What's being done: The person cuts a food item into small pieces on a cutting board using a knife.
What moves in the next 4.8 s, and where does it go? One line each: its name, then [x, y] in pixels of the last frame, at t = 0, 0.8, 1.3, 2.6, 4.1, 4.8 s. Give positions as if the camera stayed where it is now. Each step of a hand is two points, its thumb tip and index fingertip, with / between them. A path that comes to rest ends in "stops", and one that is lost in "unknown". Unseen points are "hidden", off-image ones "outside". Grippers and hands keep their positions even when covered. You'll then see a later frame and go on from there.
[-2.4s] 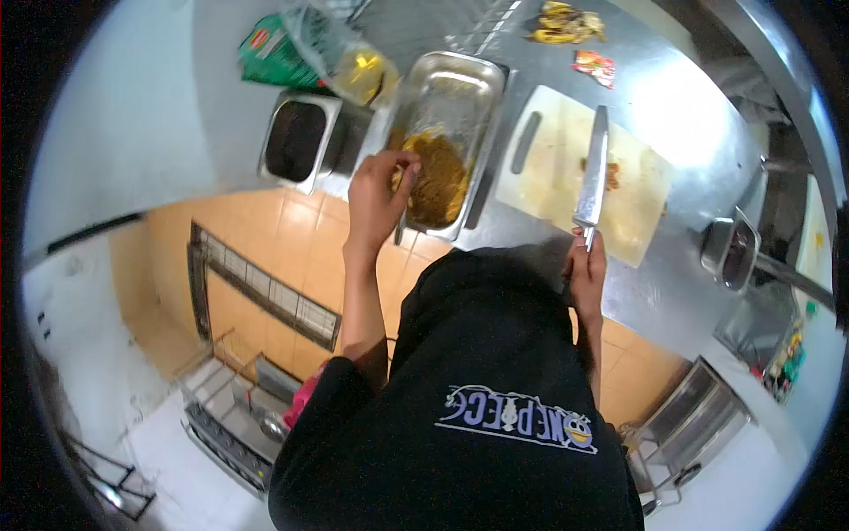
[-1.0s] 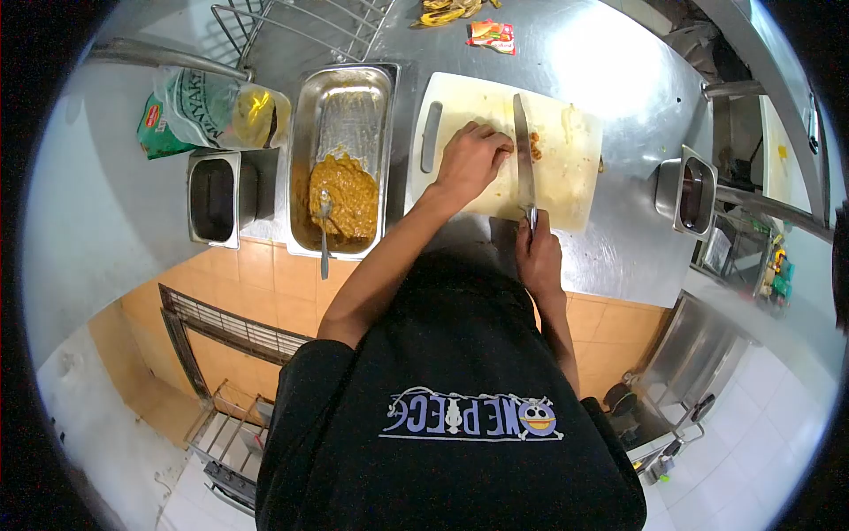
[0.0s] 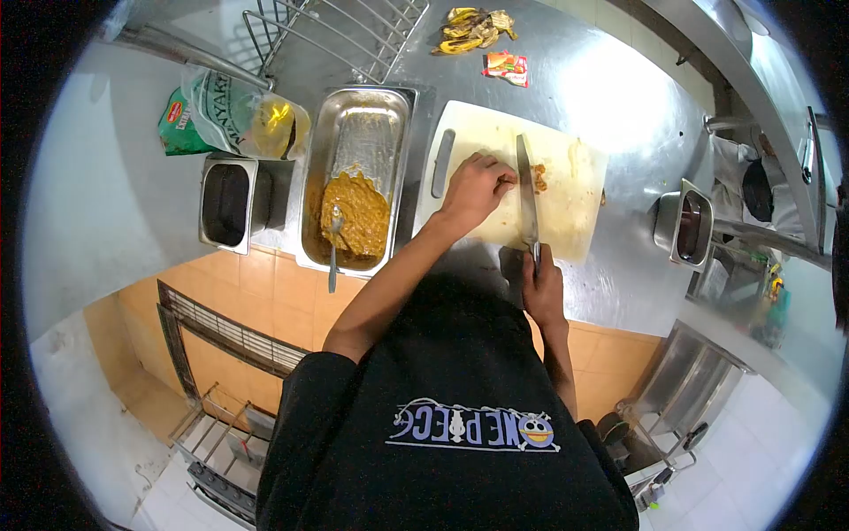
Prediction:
long steel kitchen knife: [529, 203] [522, 192] [518, 193] [517, 193] [515, 178] [519, 203]
right hand: [526, 253]/[533, 252] [521, 245]/[528, 239] [518, 248]/[529, 240] [515, 247]/[526, 242] [515, 224]/[525, 222] [517, 258]/[526, 256]

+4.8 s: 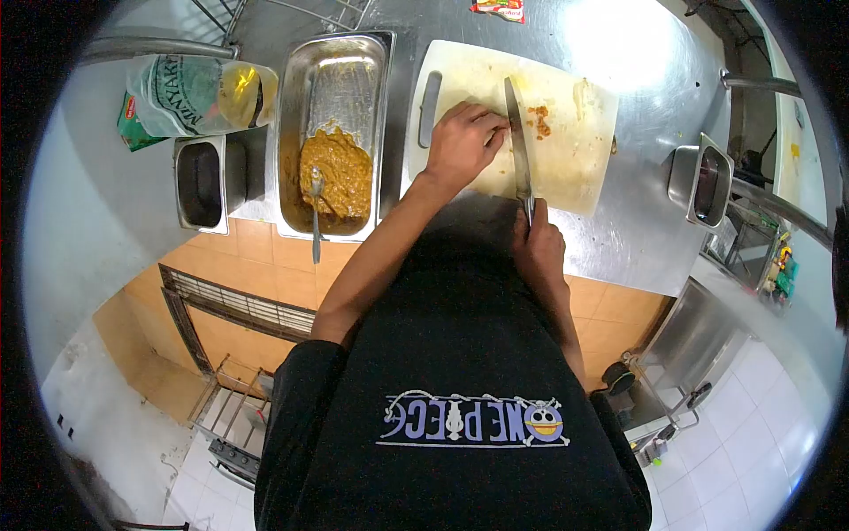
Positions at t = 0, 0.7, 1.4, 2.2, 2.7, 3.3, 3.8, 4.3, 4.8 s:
long steel kitchen knife: [520, 150] [514, 136] [522, 150] [516, 131] [530, 126] [546, 148] [529, 171] [523, 188] [545, 169]
small reddish-brown food item: [504, 129] [506, 127] [507, 129] [505, 131] [502, 128] [478, 112] [469, 106] stops
left hand: [503, 132]/[504, 123] [502, 133]/[504, 125] [503, 132]/[503, 126] [503, 132]/[504, 126] [500, 134]/[502, 126] [477, 117]/[475, 105] [472, 108]/[470, 96] stops
right hand: [520, 212]/[530, 210] [514, 193]/[527, 187] [522, 207]/[533, 201] [512, 179]/[524, 176] [527, 180]/[538, 178] [537, 201]/[549, 196] [538, 235]/[546, 214] [543, 253]/[553, 220] [551, 226]/[560, 210]

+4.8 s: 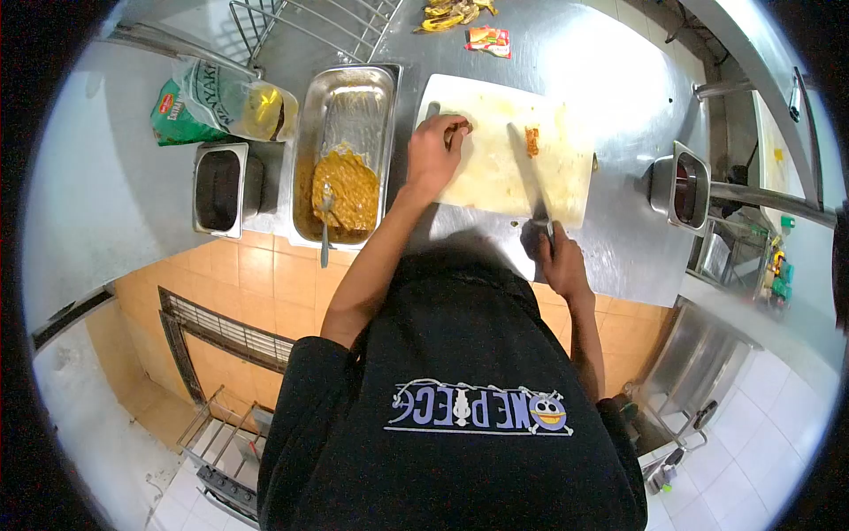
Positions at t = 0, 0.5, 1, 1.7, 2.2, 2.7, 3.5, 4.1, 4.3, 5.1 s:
long steel kitchen knife: [533, 186] [531, 172] [535, 175] [525, 166] [522, 168] [522, 165] [517, 167] [511, 169] stops
small reddish-brown food item: [464, 127] [480, 139] [496, 149] [495, 150] stops
left hand: [463, 131]/[461, 121] [477, 143]/[478, 134] [499, 150]/[500, 143] [498, 155]/[499, 149] [495, 157]/[495, 143] stops
right hand: [541, 237]/[549, 224] [533, 228]/[544, 219] [535, 224]/[542, 224] [526, 218]/[533, 217] [523, 220]/[529, 218] [523, 217]/[529, 214] [518, 218]/[525, 217] [514, 220]/[521, 218] [512, 219]/[520, 216] [512, 213]/[520, 215]

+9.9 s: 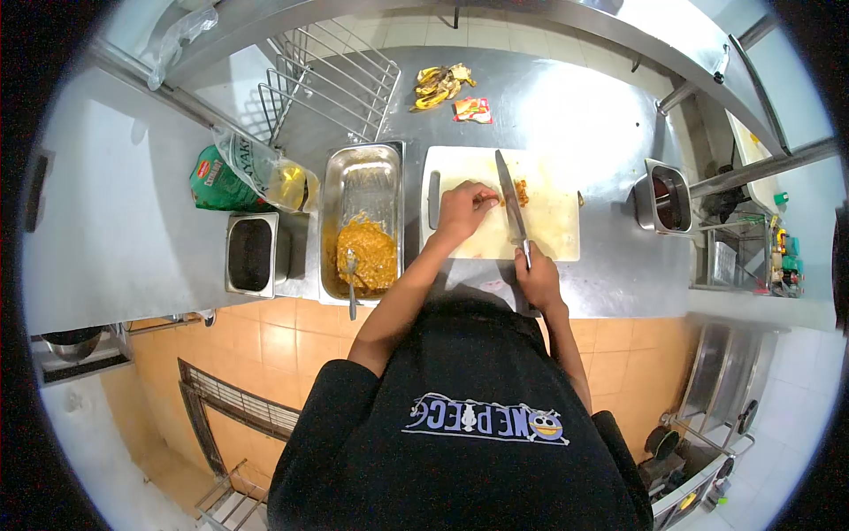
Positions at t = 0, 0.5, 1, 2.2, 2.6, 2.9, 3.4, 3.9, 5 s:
left hand: [495, 202]/[492, 194] [496, 213]/[493, 203] [496, 214]/[492, 204] [495, 214]/[489, 201] [496, 213]/[490, 202] [495, 213]/[490, 202] [503, 220]/[502, 185] [495, 216]/[492, 187] [493, 210]/[494, 203]

